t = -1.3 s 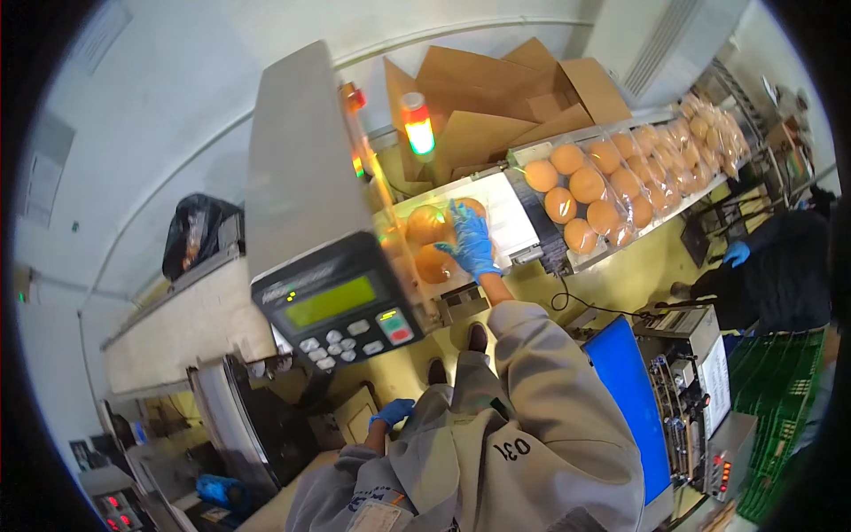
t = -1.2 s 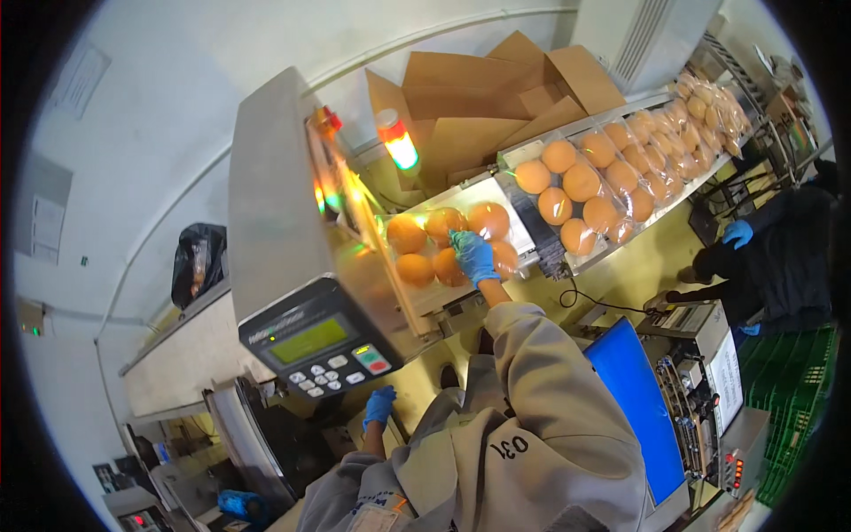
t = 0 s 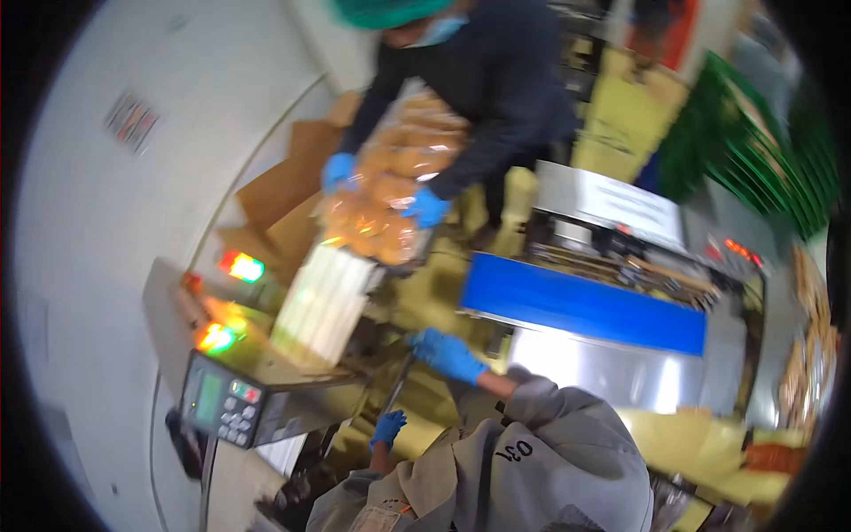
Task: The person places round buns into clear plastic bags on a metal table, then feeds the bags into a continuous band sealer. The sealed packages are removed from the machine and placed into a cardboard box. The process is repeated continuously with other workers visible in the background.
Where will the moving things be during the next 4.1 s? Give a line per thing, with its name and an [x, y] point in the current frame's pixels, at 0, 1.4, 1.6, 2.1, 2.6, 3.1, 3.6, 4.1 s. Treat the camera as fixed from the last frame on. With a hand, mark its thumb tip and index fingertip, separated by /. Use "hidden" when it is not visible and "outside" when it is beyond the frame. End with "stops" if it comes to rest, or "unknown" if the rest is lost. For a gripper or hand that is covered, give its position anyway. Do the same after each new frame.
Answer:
clear bag of six buns: hidden [792, 371] [787, 372] [760, 382] [765, 376] [773, 338] [724, 351] [751, 350]
left hand: [407, 421]/[406, 412] [724, 388]/[721, 384] [739, 382]/[733, 381] [753, 336]/[750, 341] [776, 351]/[774, 348] [753, 366]/[755, 360] [695, 402]/[696, 397] [729, 386]/[735, 382]
right hand: [420, 350]/[413, 336] [778, 377]/[786, 373] [770, 380]/[781, 376] [746, 416]/[758, 402] [779, 334]/[776, 328] [782, 370]/[781, 367] [719, 415]/[721, 408] [755, 393]/[754, 393]

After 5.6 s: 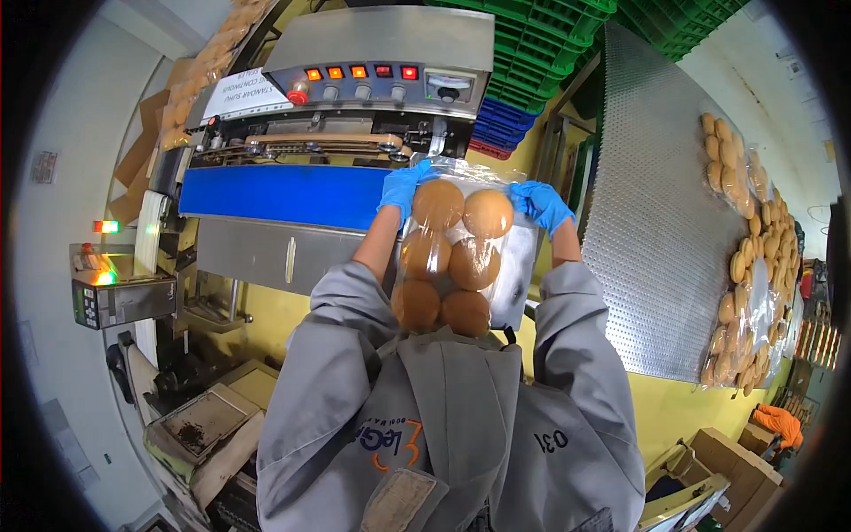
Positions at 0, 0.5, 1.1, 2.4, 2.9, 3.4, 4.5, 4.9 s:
clear bag of six buns: [452, 255] [462, 250] [474, 251] [350, 215] [302, 213] [270, 207] [222, 224] [200, 303]
left hand: [434, 160]/[438, 168] [434, 162]/[440, 167] [433, 164]/[436, 169] [313, 214]/[314, 207] [271, 216]/[284, 221] [240, 214]/[252, 217] [207, 242]/[214, 242] [189, 320]/[195, 315]
right hand: [519, 186]/[518, 190] [520, 171]/[514, 168] [539, 178]/[536, 175] [370, 236]/[384, 230] [320, 234]/[327, 228] [288, 228]/[295, 222] [233, 241]/[240, 235] [203, 269]/[209, 267]

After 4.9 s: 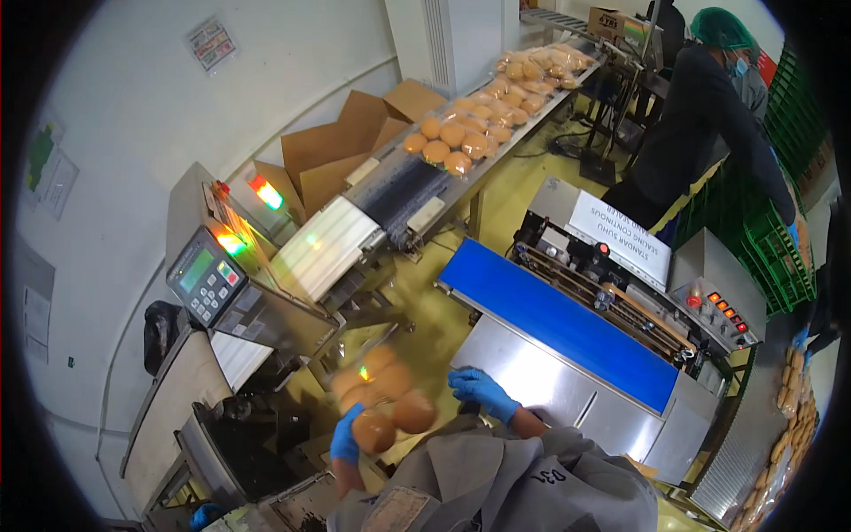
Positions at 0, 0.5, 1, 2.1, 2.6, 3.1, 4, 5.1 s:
clear bag of six buns: [380, 396] [214, 380] hidden hidden hidden hidden hidden hidden
clear bag of six buns: [793, 378] [793, 378] [793, 378] [715, 449] [692, 432] [644, 435] [657, 423] [667, 428]
left hand: [355, 409]/[362, 404] [227, 369]/[237, 361] [536, 408]/[546, 402] [748, 391]/[745, 399] [718, 365]/[716, 367] [675, 372]/[671, 376] [684, 364]/[684, 363] [683, 369]/[683, 369]
right hand: [457, 382]/[451, 378] [468, 384]/[463, 380] [591, 383]/[583, 377] [720, 498]/[718, 498] [679, 493]/[678, 491] [699, 398]/[695, 395] [708, 378]/[706, 376] [713, 389]/[712, 388]

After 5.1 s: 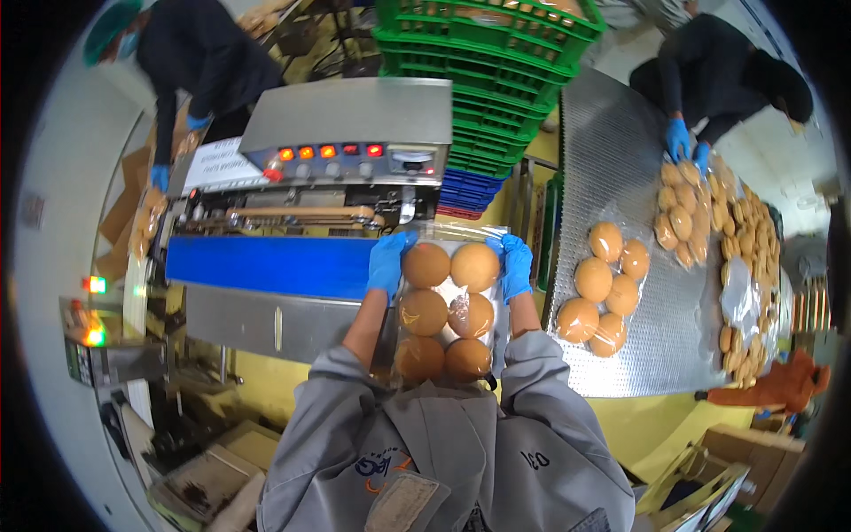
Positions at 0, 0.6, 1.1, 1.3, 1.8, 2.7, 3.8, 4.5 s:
clear bag of six buns: [447, 311] [510, 358] [672, 317] [666, 306] [667, 314] [677, 295] [677, 313] [664, 318]
left hand: [402, 238]/[410, 236] [541, 311]/[545, 317] [704, 360]/[711, 355] [661, 371]/[670, 358] [653, 371]/[655, 367] [675, 348]/[675, 343] [657, 370]/[653, 367] [679, 393]/[674, 389]
right hand: [505, 237]/[502, 237] [545, 350]/[560, 320] [669, 351]/[664, 345] [655, 344]/[647, 346] [661, 367]/[662, 362] [731, 361]/[729, 373] [680, 347]/[680, 343] [687, 340]/[679, 342]

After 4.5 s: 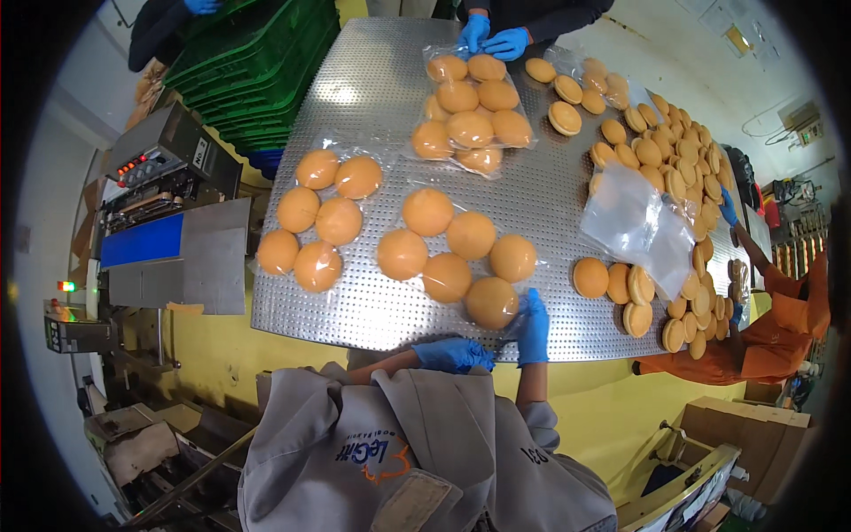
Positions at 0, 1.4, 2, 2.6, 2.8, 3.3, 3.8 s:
clear bag of six buns: [459, 257] [186, 273] [194, 267] [200, 257] [205, 251] [191, 251] [170, 249]
left hand: [490, 367]/[495, 362] [185, 215]/[193, 213] [206, 207]/[212, 212] [202, 202]/[209, 200] [206, 204]/[215, 205] [195, 206]/[200, 211] [176, 214]/[182, 215]
right hand: [536, 292]/[522, 296] [200, 213]/[206, 209] [255, 209]/[253, 208] [258, 187]/[254, 188] [267, 186]/[263, 186] [252, 188]/[250, 188] [225, 189]/[222, 192]

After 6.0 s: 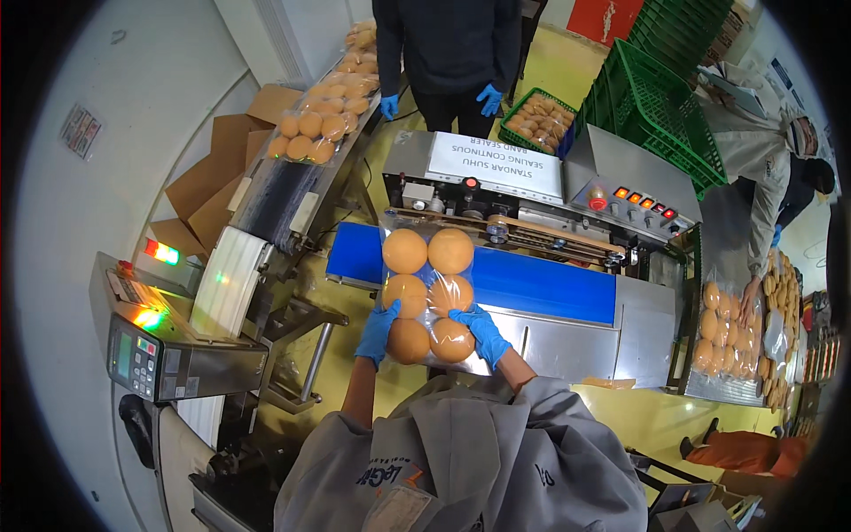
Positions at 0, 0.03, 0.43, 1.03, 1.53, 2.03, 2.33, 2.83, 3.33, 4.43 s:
clear bag of six buns: [428, 294] [424, 295] [368, 321] [220, 469] [217, 420] [217, 420] [217, 420] hidden hidden hidden
clear bag of six buns: [715, 327] [715, 327] [715, 327] [715, 327] [715, 327] [715, 327] [716, 331] [688, 349] [618, 340] [629, 333]
left hand: [398, 303]/[403, 303] [396, 304]/[401, 303] [375, 340]/[378, 335] [212, 461]/[217, 455] [368, 359]/[378, 353] [635, 330]/[639, 330] [673, 326]/[675, 323] [683, 295]/[683, 297] [614, 274]/[610, 275] [616, 271]/[618, 273]
right hand: [454, 313]/[453, 305] [451, 313]/[451, 305] [416, 333]/[416, 325] [389, 351]/[384, 347] [471, 327]/[464, 320] [671, 323]/[674, 320] [702, 317]/[717, 308] [709, 300]/[707, 302] [662, 285]/[661, 285] [657, 278]/[654, 276]

